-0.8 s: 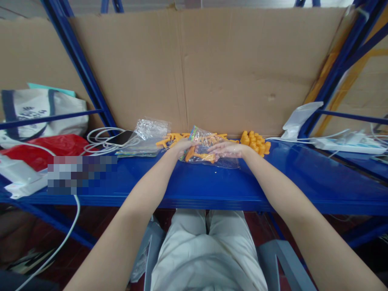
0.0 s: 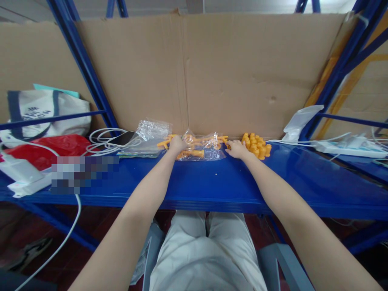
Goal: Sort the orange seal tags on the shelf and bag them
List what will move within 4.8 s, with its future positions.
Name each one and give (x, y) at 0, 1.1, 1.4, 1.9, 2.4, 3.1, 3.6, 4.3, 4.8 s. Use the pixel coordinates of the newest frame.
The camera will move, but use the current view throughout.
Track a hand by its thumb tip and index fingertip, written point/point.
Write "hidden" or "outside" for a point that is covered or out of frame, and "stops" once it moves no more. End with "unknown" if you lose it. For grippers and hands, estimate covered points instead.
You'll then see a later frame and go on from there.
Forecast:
orange plastic seal tag: (227, 143) (234, 134) (225, 144) (225, 143) (218, 144) (217, 152) (214, 149) (212, 148) (210, 147)
right hand: (226, 149)/(225, 144) (240, 126)/(240, 126) (229, 136)/(228, 134) (230, 135)/(229, 133) (221, 145)/(222, 140) (223, 161)/(214, 152) (216, 157)/(213, 150) (217, 156)/(212, 148) (214, 154)/(208, 147)

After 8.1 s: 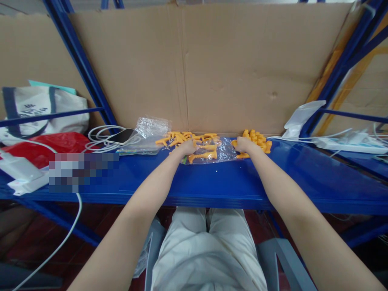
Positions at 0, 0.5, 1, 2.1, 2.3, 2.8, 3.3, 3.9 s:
orange plastic seal tag: (236, 145) (240, 142) (226, 148) (225, 154) (224, 152) (222, 152) (222, 146) (221, 143)
right hand: (236, 146)/(234, 144) (244, 140)/(240, 139) (227, 152)/(226, 153) (226, 159)/(228, 156) (223, 156)/(224, 155) (224, 155)/(223, 156) (224, 148)/(224, 149) (225, 144)/(223, 144)

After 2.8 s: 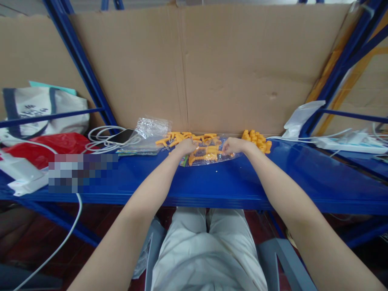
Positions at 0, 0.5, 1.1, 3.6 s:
clear plastic bag with orange parts: (211, 151) (212, 150) (213, 150) (219, 155)
orange plastic seal tag: (222, 152) (222, 147) (221, 143) hidden
left hand: (196, 143)/(192, 142) (193, 141)/(190, 140) (206, 142)/(204, 142) (216, 149)/(211, 137)
right hand: (224, 155)/(224, 156) (224, 148)/(224, 149) (225, 144)/(223, 144) unknown

